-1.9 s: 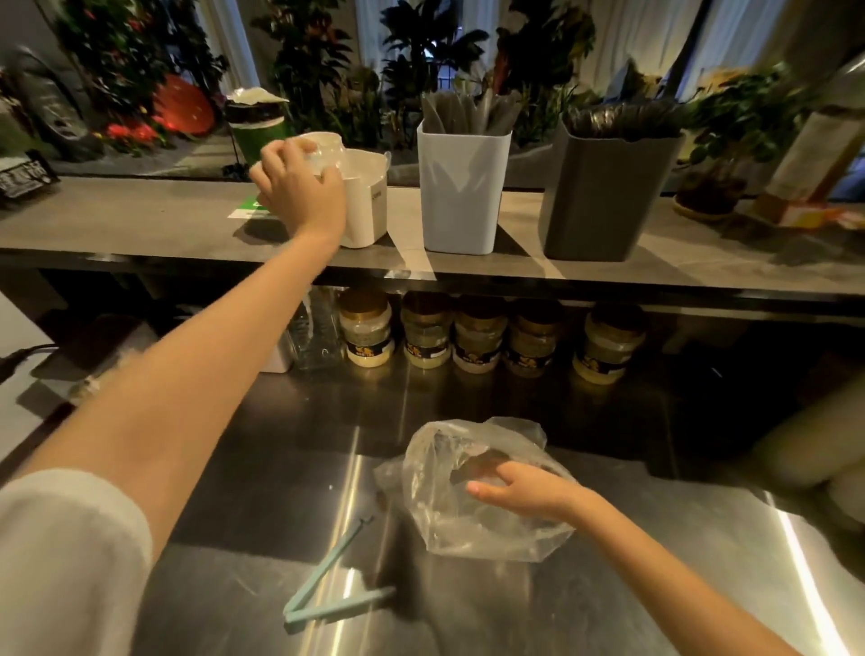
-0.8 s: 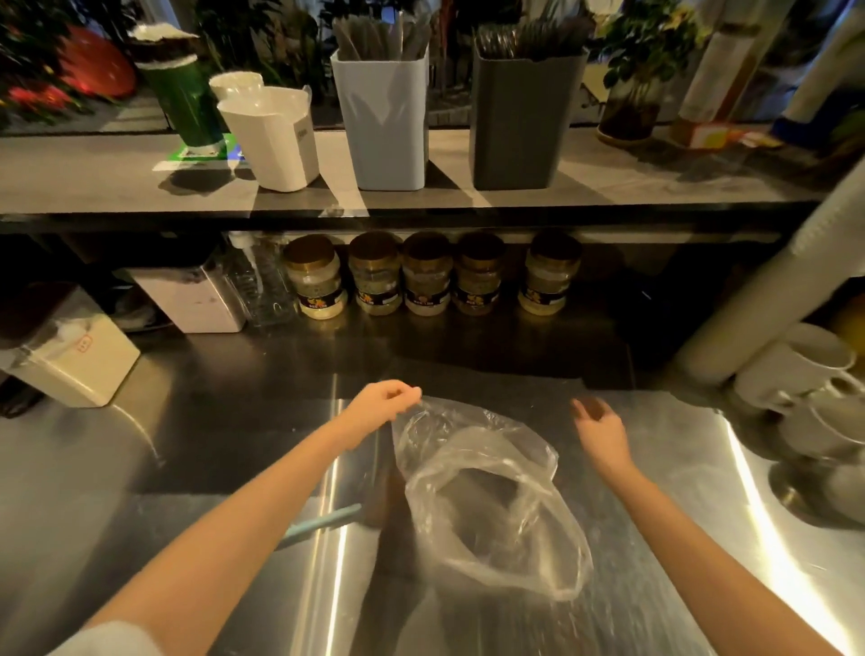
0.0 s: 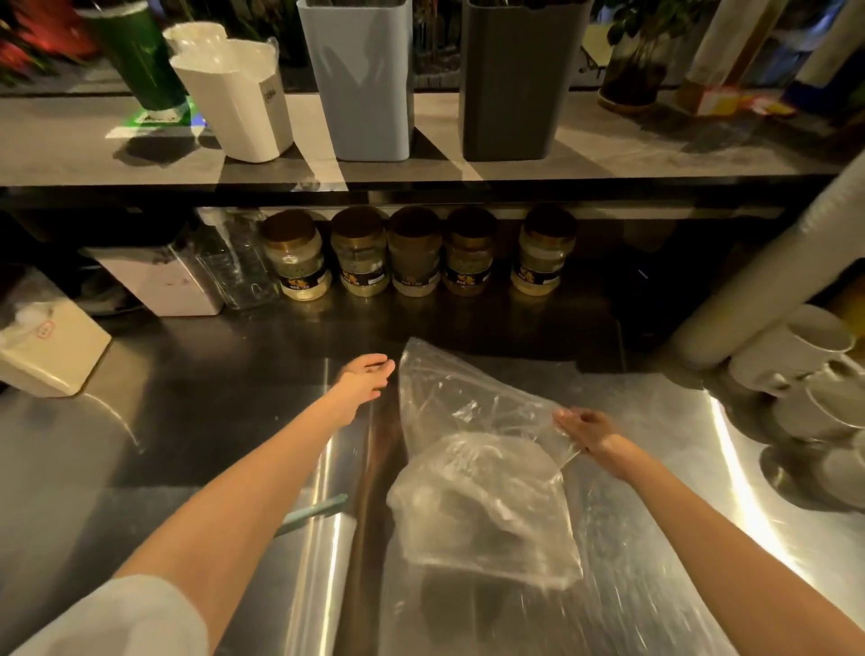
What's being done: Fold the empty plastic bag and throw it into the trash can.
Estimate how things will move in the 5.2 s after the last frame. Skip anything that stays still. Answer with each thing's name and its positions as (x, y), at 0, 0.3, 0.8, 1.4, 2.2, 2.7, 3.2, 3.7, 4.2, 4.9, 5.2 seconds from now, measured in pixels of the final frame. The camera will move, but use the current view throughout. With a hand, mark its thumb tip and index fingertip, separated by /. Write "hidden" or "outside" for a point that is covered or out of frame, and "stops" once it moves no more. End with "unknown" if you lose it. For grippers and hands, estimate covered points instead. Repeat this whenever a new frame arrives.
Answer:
clear plastic bag: (482, 473) (528, 424) (522, 417) (495, 460) (506, 439) (498, 433) (480, 443) (496, 445) (469, 431) (461, 431) (465, 439)
left hand: (393, 366)/(389, 361) (390, 400)/(382, 412) (466, 431)/(465, 446) (369, 391)/(387, 419) (453, 344)/(465, 363) (466, 338)/(467, 353) (427, 346)/(432, 351) (365, 332)/(380, 345) (393, 349)/(371, 346) (439, 395)/(434, 359) (426, 409)/(412, 371)
right hand: (552, 414)/(555, 430) (604, 433)/(598, 449) (592, 461)/(591, 481) (620, 470)/(634, 508) (558, 366)/(585, 373) (554, 370)/(568, 382) (572, 376)/(575, 384) (606, 359)/(607, 378) (501, 387)/(517, 352) (477, 422)/(490, 381) (489, 426)/(497, 385)

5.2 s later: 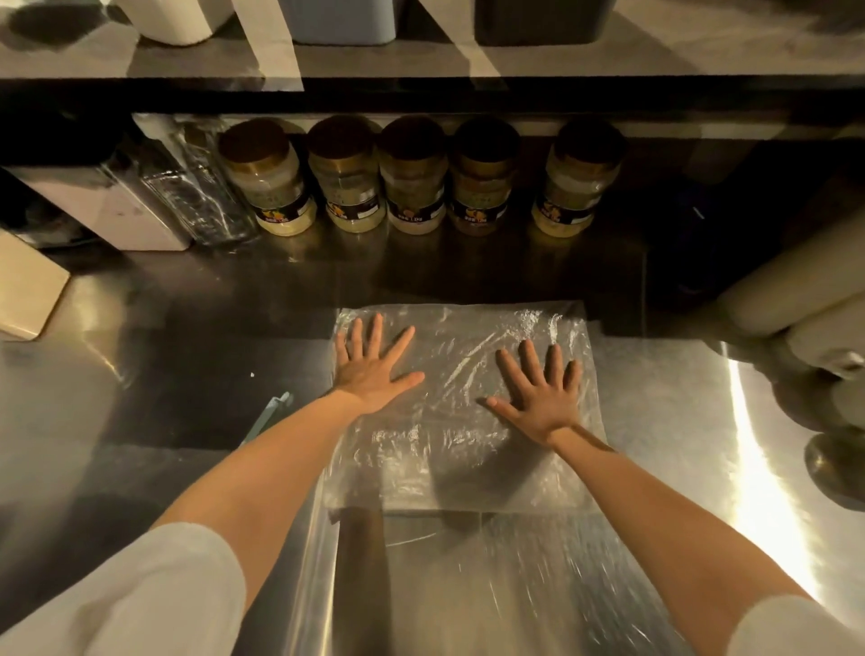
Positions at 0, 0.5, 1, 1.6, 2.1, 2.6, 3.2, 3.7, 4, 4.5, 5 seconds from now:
clear plastic bag: (462, 408) (461, 394) (461, 398) (476, 436) (474, 443) (464, 430) (473, 436) (473, 426) (474, 416) (468, 417) (475, 409)
left hand: (420, 371)/(407, 326) (407, 354)/(395, 316) (413, 516)/(411, 482) (401, 504)/(391, 514) (351, 491)/(359, 449) (336, 410)/(346, 423) (361, 429)/(348, 452) (435, 411)/(424, 364) (467, 426)/(471, 385) (452, 427)/(449, 382) (469, 414)/(441, 391)
right hand: (490, 400)/(504, 347) (513, 365)/(521, 332) (555, 498)/(545, 434) (568, 499)/(571, 501) (603, 469)/(604, 478) (600, 452)/(593, 456) (604, 453)/(600, 451) (513, 424)/(531, 371) (487, 434)/(497, 381) (512, 421)/(527, 373) (523, 414)/(517, 384)

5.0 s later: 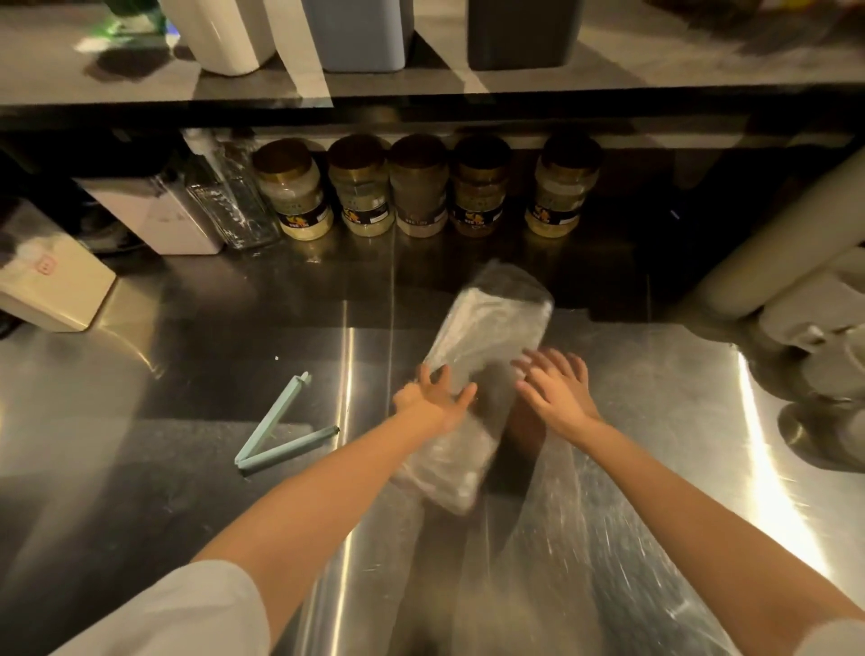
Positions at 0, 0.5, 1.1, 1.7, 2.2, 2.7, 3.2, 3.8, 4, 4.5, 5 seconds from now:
clear plastic bag: (476, 385) (469, 378) (461, 402) (457, 402) (454, 403) (478, 389) (478, 401) (470, 411) (467, 413) (464, 411) (471, 415)
left hand: (470, 388)/(445, 373) (451, 445)/(461, 399) (443, 476)/(452, 447) (437, 503)/(444, 460) (437, 428)/(438, 450) (444, 427)/(448, 420) (443, 411)/(440, 432) (444, 425)/(439, 436) (452, 410)/(435, 376) (448, 407)/(440, 368) (442, 414)/(443, 377)
right hand: (517, 380)/(512, 361) (526, 418)/(533, 392) (514, 513)/(500, 452) (507, 457)/(515, 446) (515, 425)/(501, 432) (513, 395)/(526, 424) (508, 400)/(506, 402) (455, 436)/(465, 384) (449, 444)/(459, 386) (454, 434)/(461, 376) (501, 381)/(488, 376)

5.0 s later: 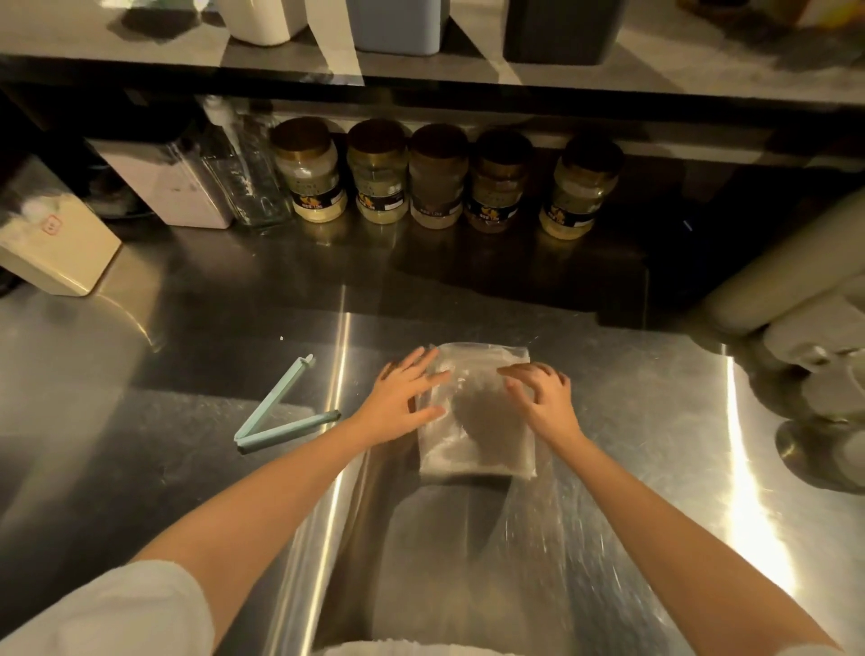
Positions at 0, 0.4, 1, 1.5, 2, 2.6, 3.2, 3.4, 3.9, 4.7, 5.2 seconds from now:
clear plastic bag: (476, 410) (474, 417) (482, 414) (473, 411) (474, 423) (473, 429) (475, 427) (474, 427) (502, 417) (783, 632) outside
left hand: (447, 406)/(449, 370) (438, 485)/(464, 430) (447, 416)/(437, 423) (438, 403)/(428, 417) (441, 416)/(429, 428) (464, 422)/(466, 384) (460, 418)/(464, 384) (467, 428)/(464, 383) (489, 434)/(465, 400) (769, 617)/(764, 607) outside
right hand: (510, 377)/(494, 372) (499, 498)/(486, 432) (516, 419)/(535, 446) (512, 405)/(518, 421) (463, 432)/(471, 383) (461, 437)/(482, 391) (458, 437)/(479, 389) (457, 445)/(479, 391) (522, 423)/(569, 388) (807, 645)/(791, 636) outside

